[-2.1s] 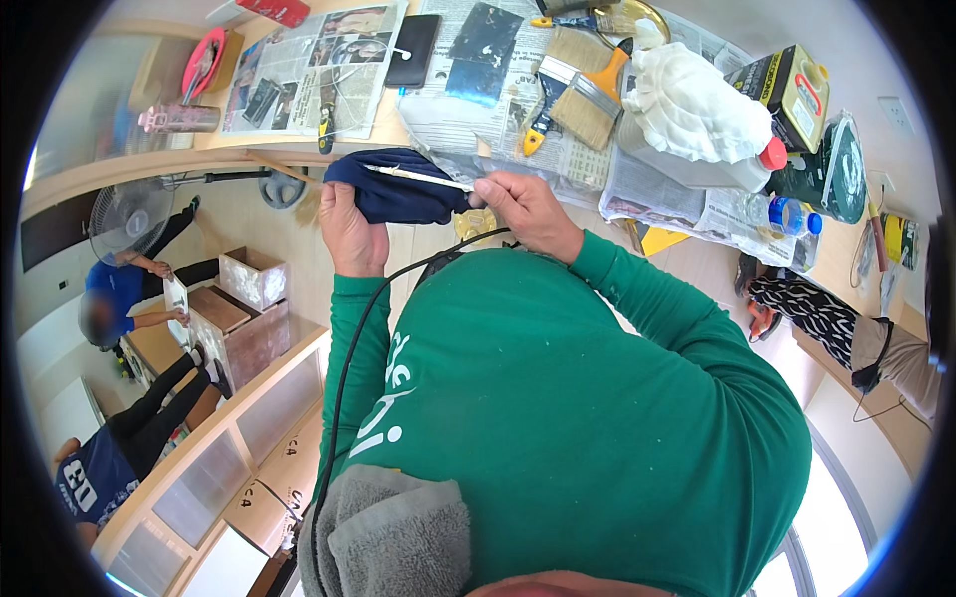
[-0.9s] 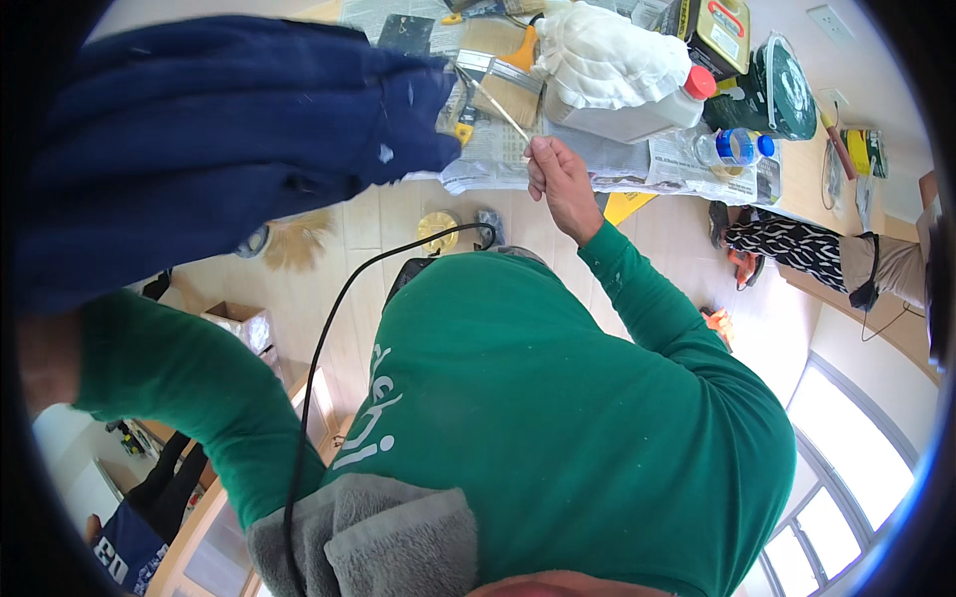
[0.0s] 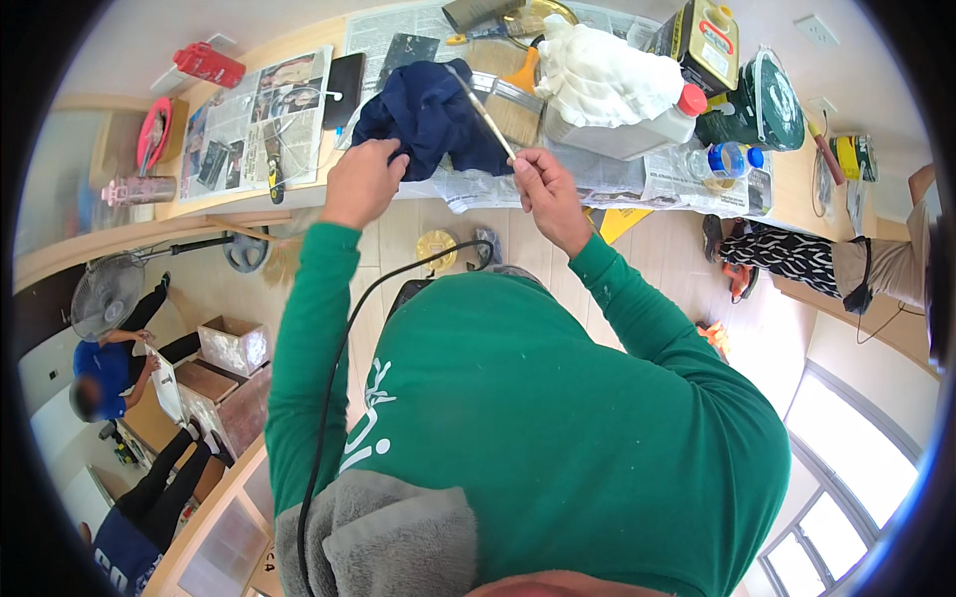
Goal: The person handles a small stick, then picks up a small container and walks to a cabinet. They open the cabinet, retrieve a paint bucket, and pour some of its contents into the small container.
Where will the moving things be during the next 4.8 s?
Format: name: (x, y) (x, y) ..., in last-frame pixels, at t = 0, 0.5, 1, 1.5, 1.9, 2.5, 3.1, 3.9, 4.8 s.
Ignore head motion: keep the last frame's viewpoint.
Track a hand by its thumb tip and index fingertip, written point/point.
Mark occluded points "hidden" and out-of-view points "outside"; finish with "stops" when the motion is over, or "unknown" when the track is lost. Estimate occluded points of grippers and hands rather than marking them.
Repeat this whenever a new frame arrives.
thin white stick-like paintbrush: (484, 116) (386, 192) (335, 263) (304, 330) (292, 376) (292, 376) (294, 384) (297, 392) (263, 293)
left hand: (402, 152)/(397, 140) (327, 180)/(333, 163) (273, 272)/(276, 260) (258, 346)/(264, 335) (260, 392)/(259, 380) (261, 401)/(263, 391) (262, 400)/(261, 390) (261, 406)/(260, 396) (218, 306)/(226, 291)
right hand: (516, 164)/(509, 167) (438, 214)/(436, 215) (388, 269)/(390, 261) (348, 328)/(353, 322) (324, 372)/(329, 364) (319, 377)/(326, 372) (324, 377)/(331, 372) (328, 388)/(335, 383) (295, 293)/(305, 293)

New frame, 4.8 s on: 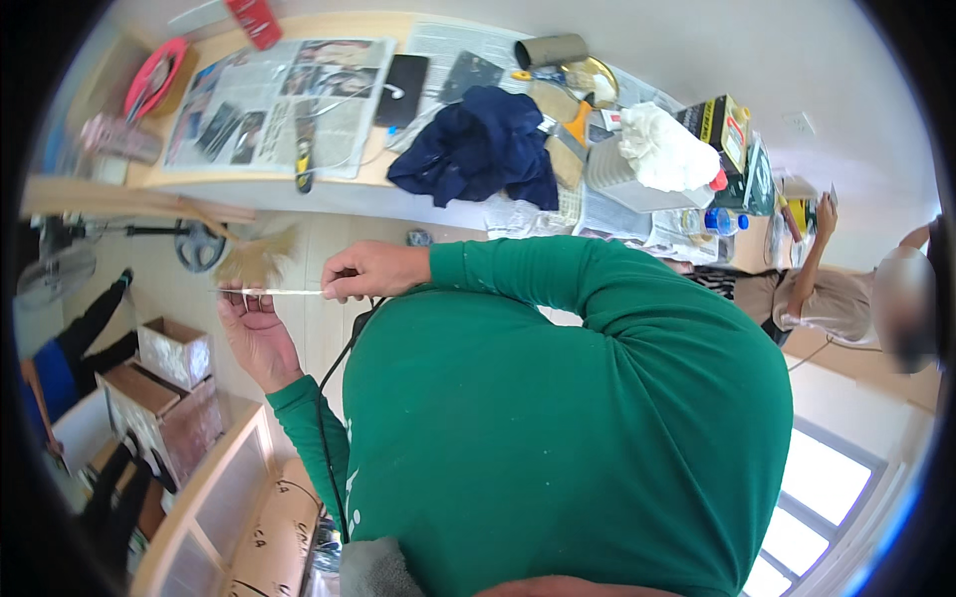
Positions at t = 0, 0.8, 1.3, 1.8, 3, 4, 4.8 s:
thin white stick-like paintbrush: (284, 291) (364, 128) (321, 162) (298, 188) (308, 202) stops
left hand: (220, 300)/(229, 282) (359, 136)/(366, 134) (326, 170)/(334, 166) (301, 193)/(317, 187) (311, 205)/(322, 201) stops
right hand: (331, 296)/(335, 298) (392, 121)/(386, 126) (334, 138)/(328, 151) (310, 165)/(307, 172) (321, 184)/(316, 190) stops

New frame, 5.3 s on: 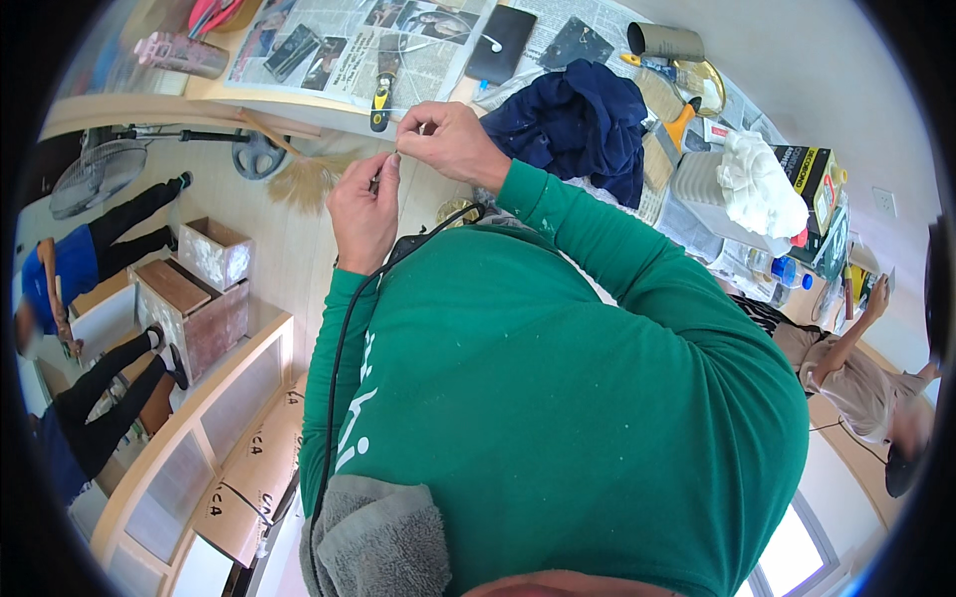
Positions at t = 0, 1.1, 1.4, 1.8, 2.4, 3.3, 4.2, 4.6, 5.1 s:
thin white stick-like paintbrush: (375, 179) (381, 165) (386, 163) (379, 165) (374, 169) (378, 172) (346, 211) stops
left hand: (395, 159)/(392, 156) (389, 163)/(397, 165) (388, 163)/(397, 168) (384, 163)/(394, 168) (382, 168)/(386, 174) (384, 172)/(389, 173) (383, 172)/(376, 161) (390, 175)/(384, 163) (392, 178)/(385, 167)
right hand: (402, 143)/(405, 143) (399, 150)/(393, 152) (407, 135)/(401, 137) (396, 151)/(395, 152) (395, 152)/(403, 159) (397, 152)/(398, 155) (404, 140)/(401, 136) (407, 159)/(406, 157) (412, 160)/(409, 161)

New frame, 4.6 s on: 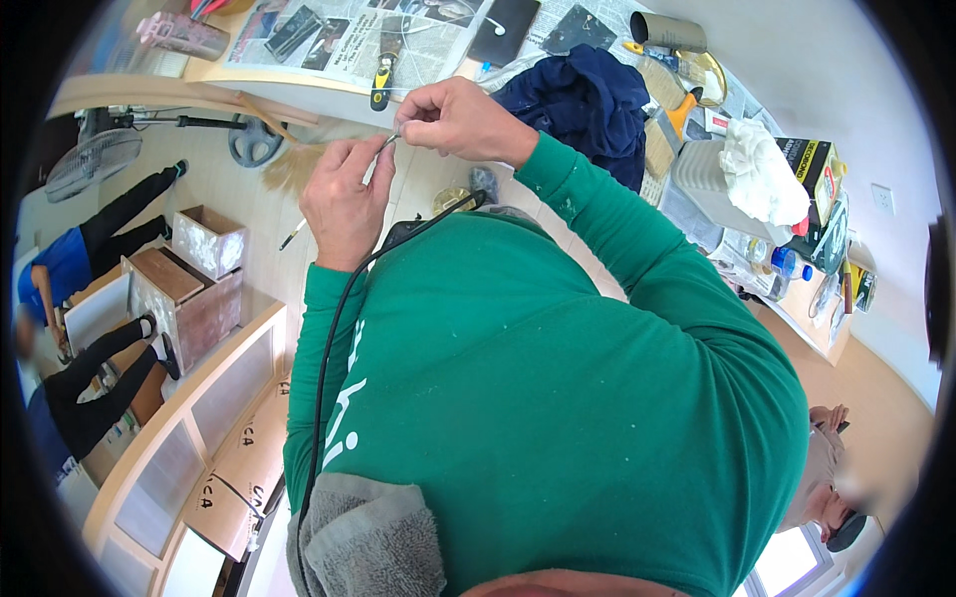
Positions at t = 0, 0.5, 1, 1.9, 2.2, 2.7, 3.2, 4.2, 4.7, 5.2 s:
thin white stick-like paintbrush: (344, 188) (345, 189) (345, 191) (345, 191) (347, 177) (347, 172) (355, 171) (371, 172) (371, 174) (356, 174)
left hand: (388, 151)/(382, 138) (391, 154)/(383, 143) (395, 160)/(390, 150) (389, 156)/(381, 148) (381, 148)/(374, 146) (373, 148)/(374, 152) (382, 156)/(384, 160) (389, 154)/(398, 172) (389, 164)/(396, 182) (384, 165)/(383, 163)
right hand: (406, 135)/(405, 134) (411, 137)/(408, 138) (410, 144)/(408, 146) (401, 140)/(408, 140) (398, 118)/(402, 120) (402, 120)/(394, 108) (406, 118)/(404, 118) (409, 132)/(413, 135) (414, 161)/(400, 152) (405, 168)/(391, 153)

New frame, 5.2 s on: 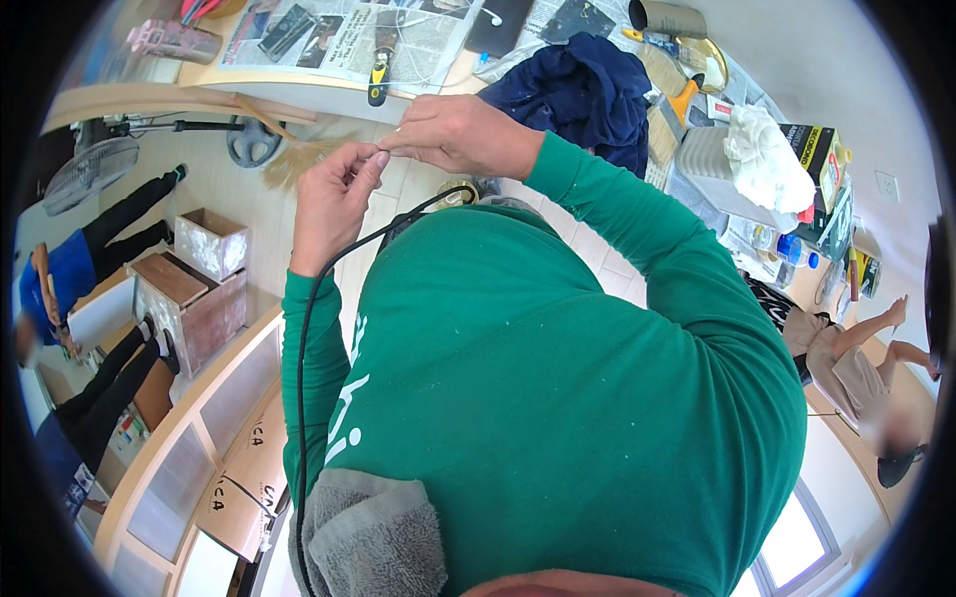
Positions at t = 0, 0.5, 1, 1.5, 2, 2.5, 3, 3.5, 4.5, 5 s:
thin white stick-like paintbrush: (356, 170) (356, 174) (359, 167) (362, 159) (365, 158) (358, 123) (350, 130) (350, 136) (361, 138) (373, 143)
left hand: (384, 160)/(383, 158) (391, 155)/(388, 141) (402, 145)/(399, 134) (393, 147)/(393, 145) (389, 143)/(392, 138) (308, 107)/(316, 98) (288, 122)/(299, 113) (285, 128)/(299, 122) (294, 126)/(310, 123) (305, 127)/(322, 115)
right hand: (405, 162)/(390, 148) (410, 147)/(401, 138) (423, 141)/(416, 131) (416, 156)/(397, 135) (424, 115)/(420, 119) (379, 134)/(374, 149) (373, 144)/(380, 149) (373, 148)/(381, 147) (384, 146)/(389, 160) (392, 155)/(400, 162)

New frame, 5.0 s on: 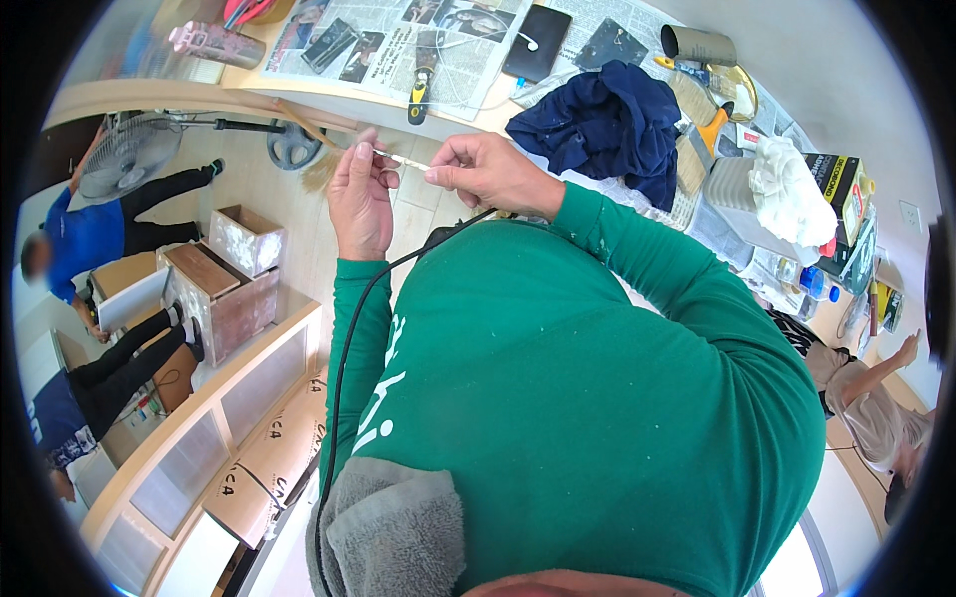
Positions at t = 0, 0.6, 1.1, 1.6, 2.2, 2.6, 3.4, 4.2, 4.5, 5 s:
thin white stick-like paintbrush: (412, 163) (411, 172) (413, 174) (415, 167) (407, 152) (409, 153) (428, 137) (574, 250) (570, 323) (639, 411)
left hand: (347, 142)/(364, 132) (362, 158)/(375, 148) (353, 159)/(365, 153) (342, 151)/(354, 151) (357, 143)/(375, 124) (356, 144)/(371, 129) (366, 109)/(383, 107) (540, 176)/(548, 184) (570, 276)/(586, 270) (653, 387)/(657, 380)
right hand: (430, 176)/(437, 182) (429, 184)/(436, 191) (431, 184)/(436, 189) (436, 177)/(439, 176) (431, 161)/(427, 173) (429, 162)/(429, 171) (455, 157)/(457, 163) (573, 294)/(561, 287) (567, 355)/(549, 341) (631, 431)/(618, 419)

